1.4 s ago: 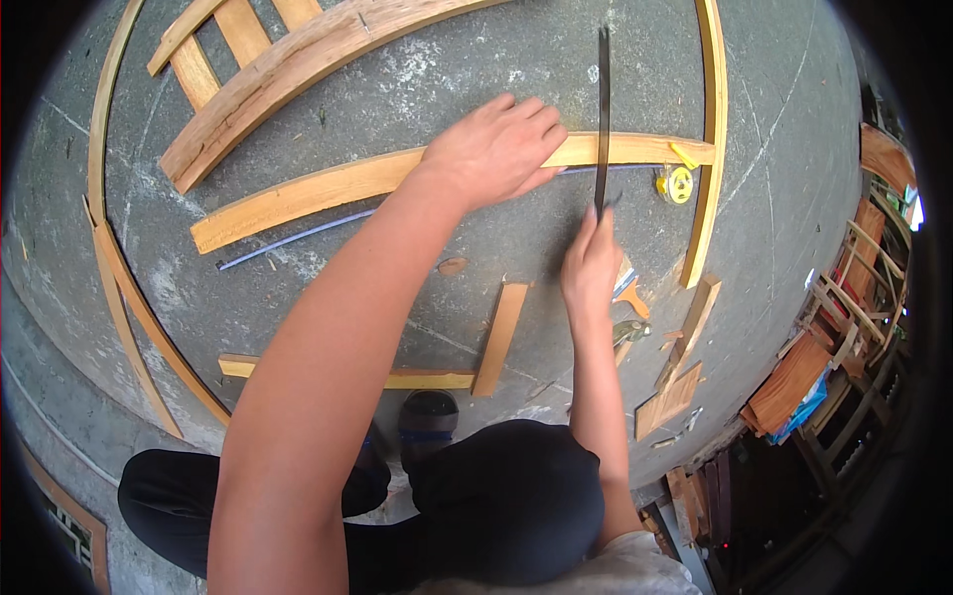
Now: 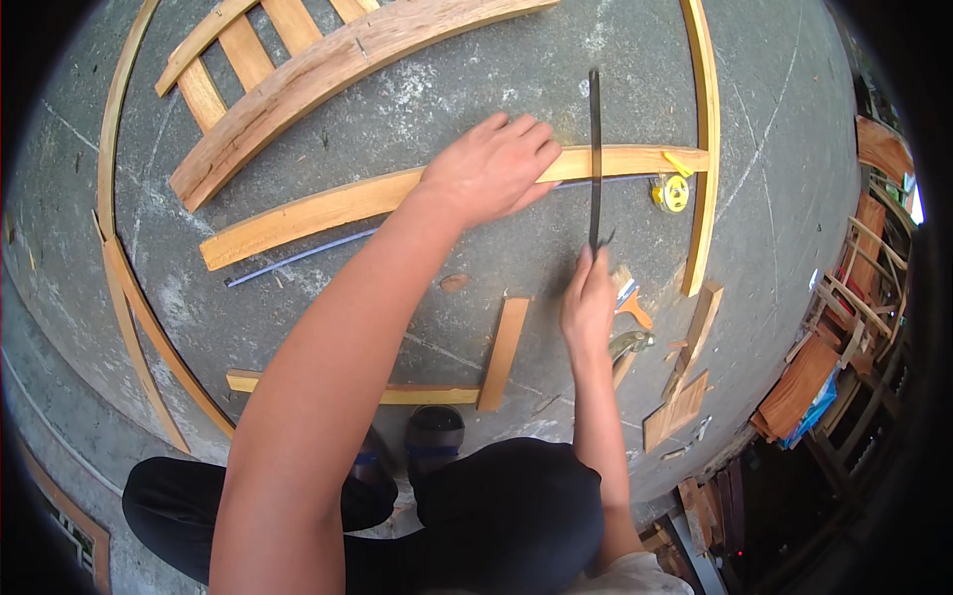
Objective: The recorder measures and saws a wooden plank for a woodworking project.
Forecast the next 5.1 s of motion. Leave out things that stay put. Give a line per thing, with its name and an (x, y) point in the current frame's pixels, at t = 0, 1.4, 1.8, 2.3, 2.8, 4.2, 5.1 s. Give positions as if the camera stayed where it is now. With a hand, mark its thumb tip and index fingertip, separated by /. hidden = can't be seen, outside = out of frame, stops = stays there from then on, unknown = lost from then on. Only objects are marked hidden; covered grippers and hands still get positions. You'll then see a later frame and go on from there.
light wooden plank: (410, 187) (413, 189) (403, 189) (409, 190) (403, 187) (398, 188) (386, 193)
thin black hand saw: (596, 186) (600, 176) (591, 233) (599, 141) (597, 199) (591, 217) (570, 180)
left hand: (554, 185)/(543, 155) (552, 186)/(544, 155) (546, 181)/(538, 151) (551, 182)/(544, 153) (548, 183)/(543, 151) (547, 182)/(545, 150) (527, 185)/(522, 153)
right hand: (589, 253)/(594, 249) (592, 238)/(594, 239) (588, 292)/(586, 293) (594, 223)/(596, 225) (588, 267)/(595, 260) (594, 260)/(597, 251) (575, 253)/(576, 251)

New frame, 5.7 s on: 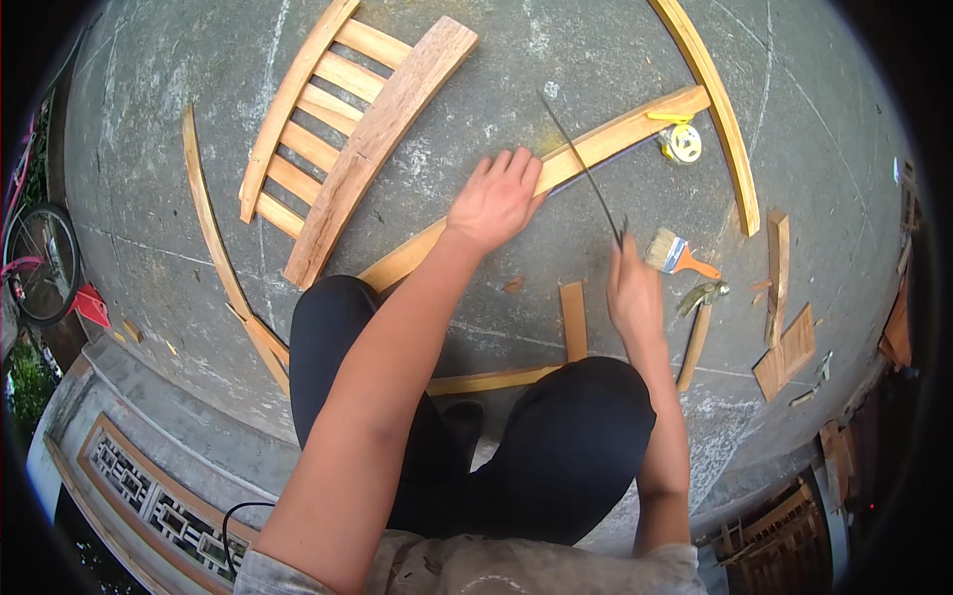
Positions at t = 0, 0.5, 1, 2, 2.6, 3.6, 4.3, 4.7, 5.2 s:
light wooden plank: (548, 173) (543, 172) (539, 174) stops
thin black hand saw: (593, 183) (576, 169) (557, 147) (567, 165) (592, 202) (581, 179) (565, 157) (553, 128) (553, 139)
right hand: (615, 242)/(621, 240) (610, 233)/(617, 235) (591, 214)/(599, 211) (590, 224)/(599, 219) (614, 259)/(621, 252) (608, 241)/(618, 239) (587, 206)/(598, 207) (584, 198)/(593, 200) (587, 205)/(597, 196)

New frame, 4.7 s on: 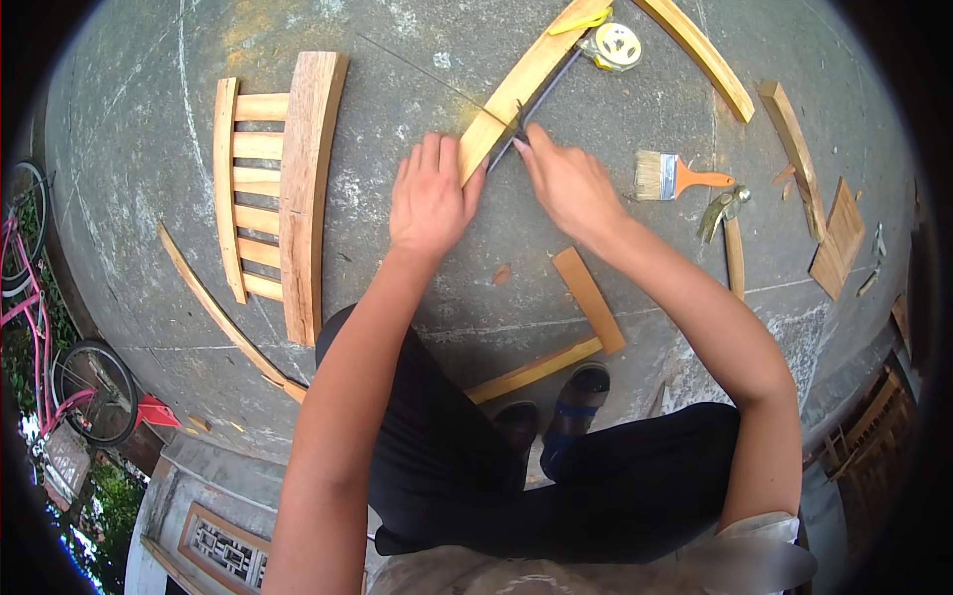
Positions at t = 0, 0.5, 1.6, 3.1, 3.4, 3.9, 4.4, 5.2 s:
light wooden plank: (469, 153) (469, 152) (469, 148) (442, 437) (459, 399) (450, 448) outside (226, 576)
thin black hand saw: (469, 100) (479, 110) (578, 174) (650, 461) (638, 466) (647, 480) (676, 491) hidden
left hand: (485, 166)/(458, 143) (485, 168)/(460, 146) (488, 163)/(455, 150) (458, 457)/(417, 447) (475, 414)/(446, 408) (456, 465)/(430, 455) outside (242, 594)/(239, 577)
right hand: (533, 157)/(548, 155) (543, 163)/(553, 148) (628, 231)/(634, 215) (650, 502)/(646, 497) (643, 508)/(638, 503) (645, 520)/(638, 517) (692, 518)/(673, 512) unknown

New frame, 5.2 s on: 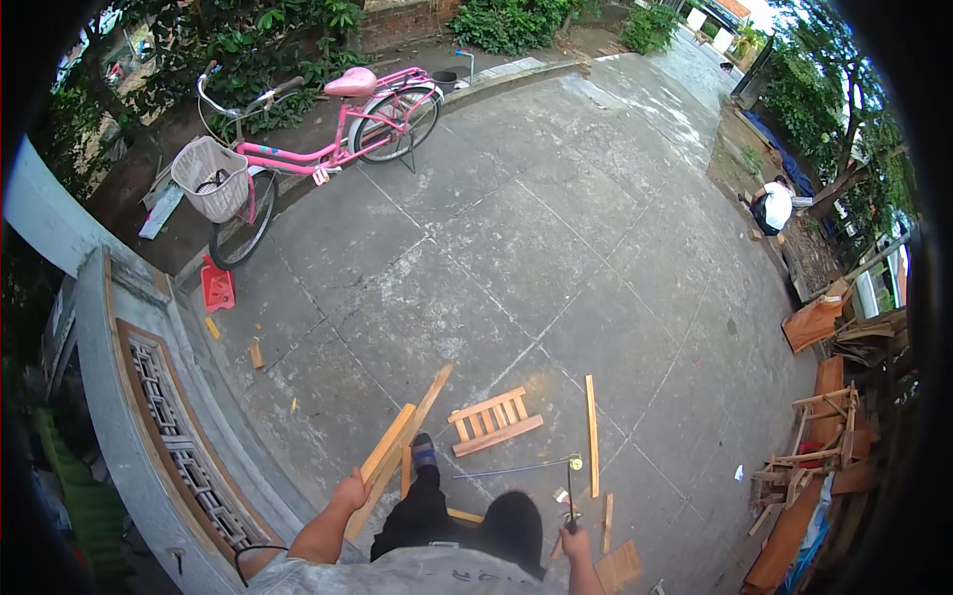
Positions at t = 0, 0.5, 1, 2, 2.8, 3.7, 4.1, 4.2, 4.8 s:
light wooden plank: (368, 467) (353, 377) (394, 232) (486, 77) (510, 34) (539, 17) (555, 45) (542, 43) (549, 60)
thin black hand saw: (570, 500) (542, 407) (554, 190) (580, 115) hidden (601, 58) (587, 44) (581, 46) (579, 54)
left hand: (377, 481)/(360, 473) (364, 387)/(345, 383) (403, 237)/(383, 240) (494, 78)/(482, 80) (514, 35)/(506, 35) (542, 18)/(537, 18) (556, 44)/(553, 45) (558, 49)/(556, 51) (562, 65)/(561, 65)
right hand: (563, 527)/(573, 527) (544, 428)/(545, 436) (562, 203)/(554, 220) (590, 116)/(579, 126) (576, 96)/(577, 103) (594, 56)/(592, 58) (579, 42)/(576, 41) (574, 42)/(571, 42) (574, 52)/(571, 52)

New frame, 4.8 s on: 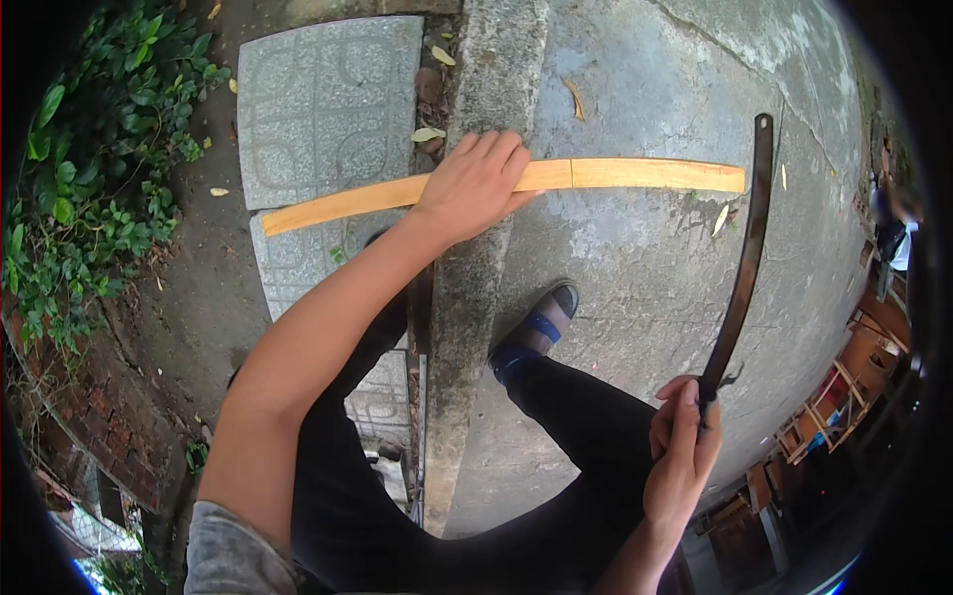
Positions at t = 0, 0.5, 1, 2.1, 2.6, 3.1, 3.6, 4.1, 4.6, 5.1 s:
light wooden plank: (417, 190) (534, 163) (440, 159) stops
thin black hand saw: (743, 290) (670, 303) (622, 337) (589, 247) (574, 226) (580, 224) (576, 232) stops
left hand: (539, 191)/(522, 160) (550, 183)/(530, 148) (565, 176)/(539, 131) (558, 167)/(542, 131) (549, 173)/(536, 136) stops
right hand: (698, 382)/(666, 398) (650, 411)/(675, 380) (613, 404)/(631, 380) (603, 325)/(611, 266) (577, 295)/(588, 245) (574, 300)/(592, 245) (568, 292)/(600, 245) (574, 298)/(587, 285) stops

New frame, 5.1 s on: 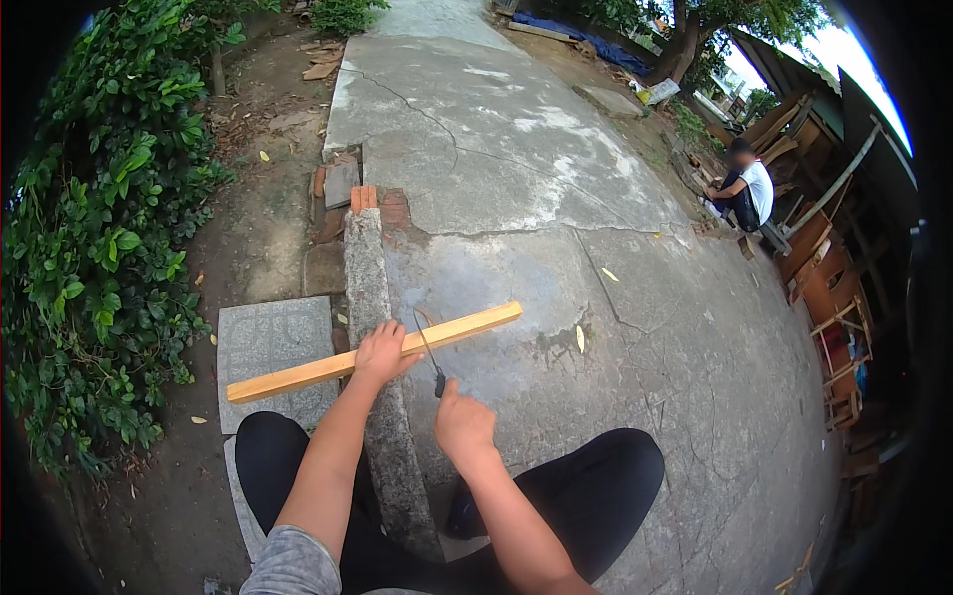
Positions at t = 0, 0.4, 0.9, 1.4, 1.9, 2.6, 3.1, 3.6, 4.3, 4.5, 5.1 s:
thin black hand saw: (432, 358) (440, 358) (431, 355) (430, 373) (441, 376) (442, 378) (440, 375) (440, 379) (443, 384) (441, 380) (441, 375)
right hand: (453, 404)/(458, 391) (461, 405)/(468, 393) (450, 408)/(458, 393) (445, 421)/(454, 421) (456, 423)/(470, 424) (454, 424)/(468, 424) (458, 427)/(467, 424) (455, 434)/(463, 422) (455, 437)/(465, 429) (451, 434)/(461, 428) (448, 428)/(459, 421)

